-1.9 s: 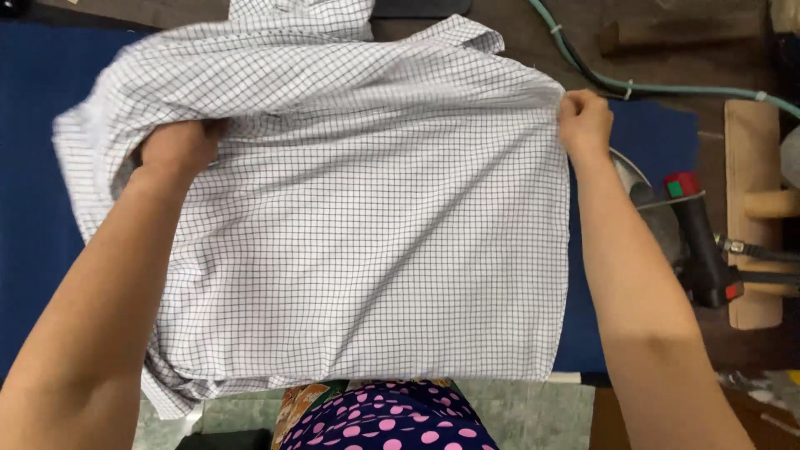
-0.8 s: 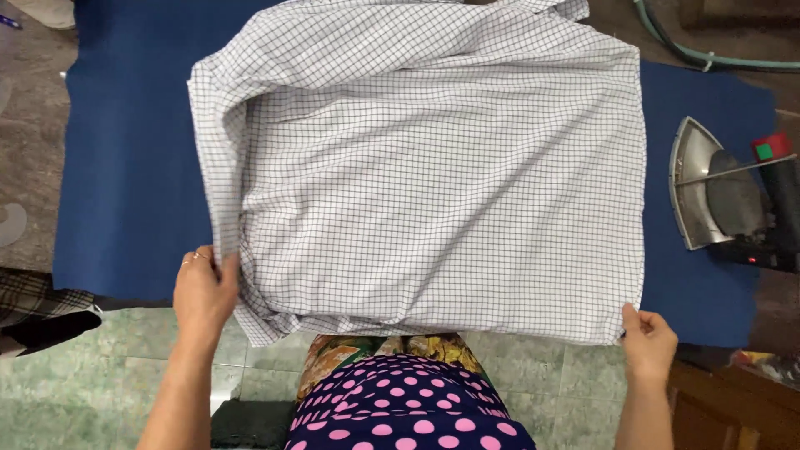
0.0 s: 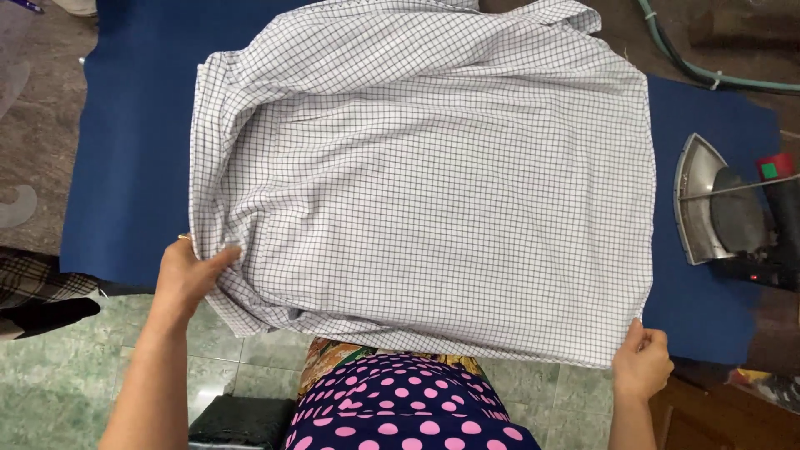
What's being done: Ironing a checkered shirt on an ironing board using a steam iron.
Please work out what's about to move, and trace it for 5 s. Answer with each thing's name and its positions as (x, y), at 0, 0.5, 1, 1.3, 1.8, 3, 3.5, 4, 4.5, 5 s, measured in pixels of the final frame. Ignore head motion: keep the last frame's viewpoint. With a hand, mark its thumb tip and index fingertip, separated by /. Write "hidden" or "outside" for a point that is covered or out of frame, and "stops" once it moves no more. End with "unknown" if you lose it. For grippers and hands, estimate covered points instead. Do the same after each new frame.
white checkered shirt: (425, 185) (430, 187) (431, 181) (425, 185) (426, 178) (412, 169) (419, 162) (424, 169) stops
steam iron with black handle: (740, 212) (740, 212) (740, 212) (740, 212) (740, 212) (740, 212) (740, 212) (739, 215) (659, 254) (587, 252)
left hand: (237, 251)/(223, 246) (234, 230)/(189, 202) (304, 132)/(299, 110) (299, 120)/(289, 98) (280, 176)/(254, 134) (315, 139)/(299, 107) (306, 178)/(277, 140) (311, 206)/(283, 168) (300, 211)/(276, 175) (282, 214)/(266, 170)
right hand: (640, 321)/(638, 339) (652, 294)/(660, 298) (644, 88)/(663, 77) (647, 90)/(652, 89) (588, 157)/(607, 134) (552, 161)/(567, 133) (783, 181)/outside (745, 182)/(757, 215) (653, 248)/(670, 266) (572, 251)/(589, 256)

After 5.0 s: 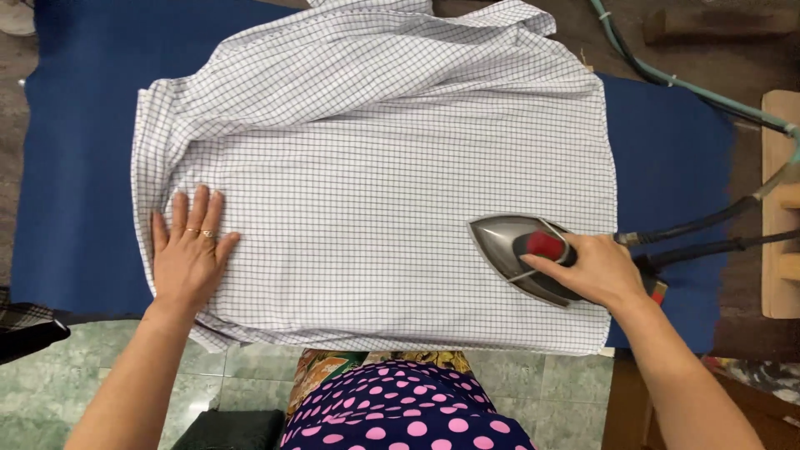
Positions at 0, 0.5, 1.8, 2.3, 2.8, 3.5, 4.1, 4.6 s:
steam iron with black handle: (544, 259) (384, 252) (570, 213) (570, 209) (406, 189) (265, 182) (556, 176) (682, 183)
left hand: (236, 236)/(216, 191) (199, 252)/(148, 240) (171, 230)/(147, 241) (245, 176)/(230, 154) (250, 166)/(239, 137) (171, 195)/(169, 188) (186, 198)/(179, 188) (162, 209)/(138, 194)
right hand: (526, 261)/(546, 263) (341, 259)/(388, 258) (552, 206)/(569, 202) (559, 199)/(598, 217) (380, 184)/(426, 195) (205, 183)/(260, 166) (531, 145)/(563, 164) (675, 136)/(710, 168)

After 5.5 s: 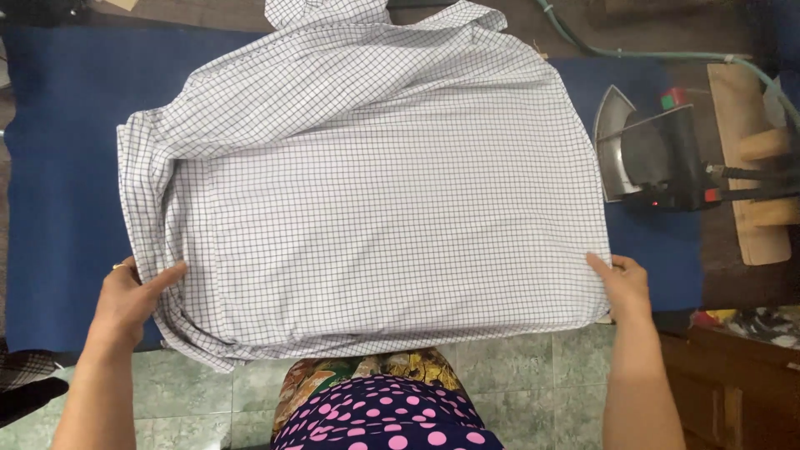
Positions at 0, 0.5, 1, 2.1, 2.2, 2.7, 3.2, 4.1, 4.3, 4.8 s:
white checkered shirt: (365, 194) (381, 210) (376, 189) (384, 211) (385, 209) (384, 211) (371, 220) stops
steam iron with black handle: (656, 156) (656, 156) (656, 156) (656, 156) (656, 156) (656, 156) (656, 156) (541, 159) (515, 166) (587, 163)
left hand: (184, 265)/(171, 258) (151, 295)/(142, 296) (234, 200)/(228, 175) (310, 177)/(309, 167) (305, 161)/(308, 142) (324, 170)/(334, 142) (350, 183)/(337, 143) (322, 196)/(305, 168) (335, 183)/(322, 157) (350, 172)/(339, 144)
right hand: (592, 255)/(603, 264) (613, 310)/(625, 329) (582, 94)/(580, 95) (584, 72)/(581, 83) (588, 72)/(580, 81) (590, 73)/(579, 82) (686, 102)/(721, 96) (511, 138)/(552, 151) (484, 162)/(526, 163) (565, 141)/(603, 161)

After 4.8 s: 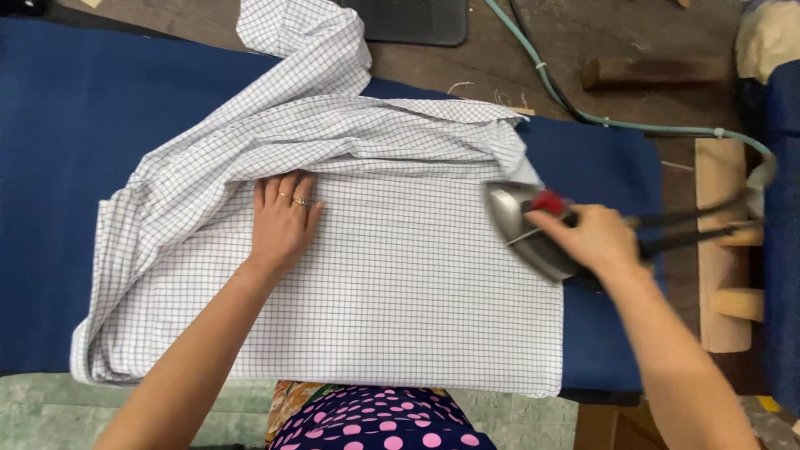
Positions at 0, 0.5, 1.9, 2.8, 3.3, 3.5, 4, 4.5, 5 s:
white checkered shirt: (331, 244) (331, 244) (331, 244) (331, 244) (331, 244) (331, 244) (331, 244) (328, 266) (342, 250)
steam iron with black handle: (548, 231) (543, 232) (380, 212) (394, 237) (328, 241) (309, 240) (322, 237) (232, 245) (476, 249)
left hand: (320, 205)/(311, 176) (313, 203)/(301, 174) (259, 223)/(255, 192) (217, 240)/(200, 213) (186, 246)/(191, 230) (193, 244)/(186, 205) (188, 255)/(174, 217) (112, 285)/(104, 264) (136, 250)/(104, 236)
right hand: (531, 215)/(562, 232) (524, 219)/(546, 232) (337, 208)/(385, 218) (348, 224)/(401, 245) (265, 230)/(326, 244) (242, 230)/(303, 242) (257, 232)/(310, 243) (124, 260)/(208, 247) (443, 232)/(483, 254)

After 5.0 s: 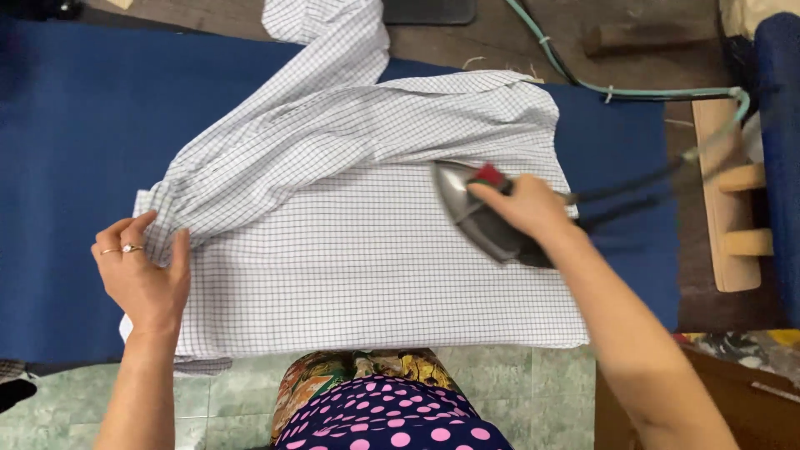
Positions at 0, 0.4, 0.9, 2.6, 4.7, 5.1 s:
white checkered shirt: (369, 222) (383, 220) (383, 223) outside (373, 259) (389, 262)
steam iron with black handle: (494, 212) (618, 223) stops
left hand: (179, 229)/(150, 216) (193, 227)/(141, 204) (146, 238)/(140, 235) unknown
right hand: (469, 187)/(507, 209) (618, 184)/(636, 223) (584, 91)/(584, 83) outside (596, 129)/(601, 116) (558, 166)/(566, 152)

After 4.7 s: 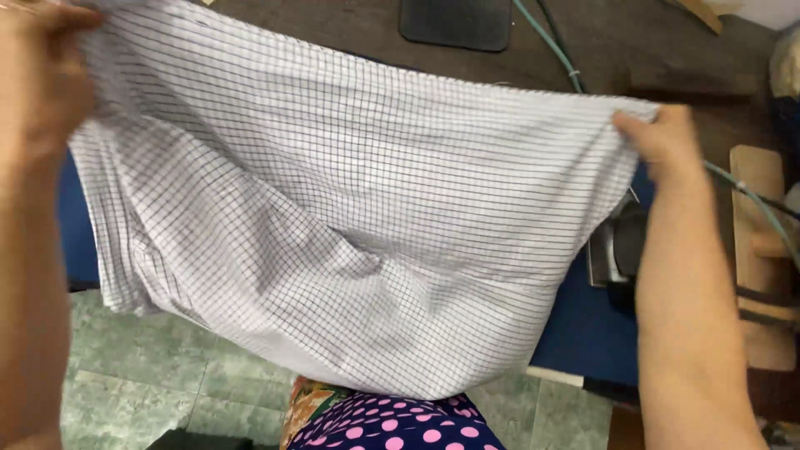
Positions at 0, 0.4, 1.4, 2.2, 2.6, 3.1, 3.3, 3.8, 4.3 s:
white checkered shirt: (356, 212) (377, 231) (357, 227) (363, 220) (367, 225) (362, 223) (358, 214) stops
steam iron with black handle: (622, 247) (622, 247) (622, 247) (622, 247) (622, 247) (622, 247) (622, 247) (622, 247) (630, 227)
left hand: (93, 42)/(120, 27) (238, 130)/(233, 100) (273, 246)/(290, 249) (268, 222)/(263, 223) (241, 211)/(233, 219) (253, 213)/(248, 219) (322, 259)/(318, 255) (371, 287)/(361, 273) (368, 285)/(362, 271)
right hand: (613, 121)/(620, 108) (570, 159)/(582, 149) (539, 297)/(538, 305) (546, 253)/(556, 242) (503, 222)/(519, 197) (501, 223)/(519, 197) (490, 226)/(518, 196) (664, 206)/(690, 211) (639, 189)/(643, 213)

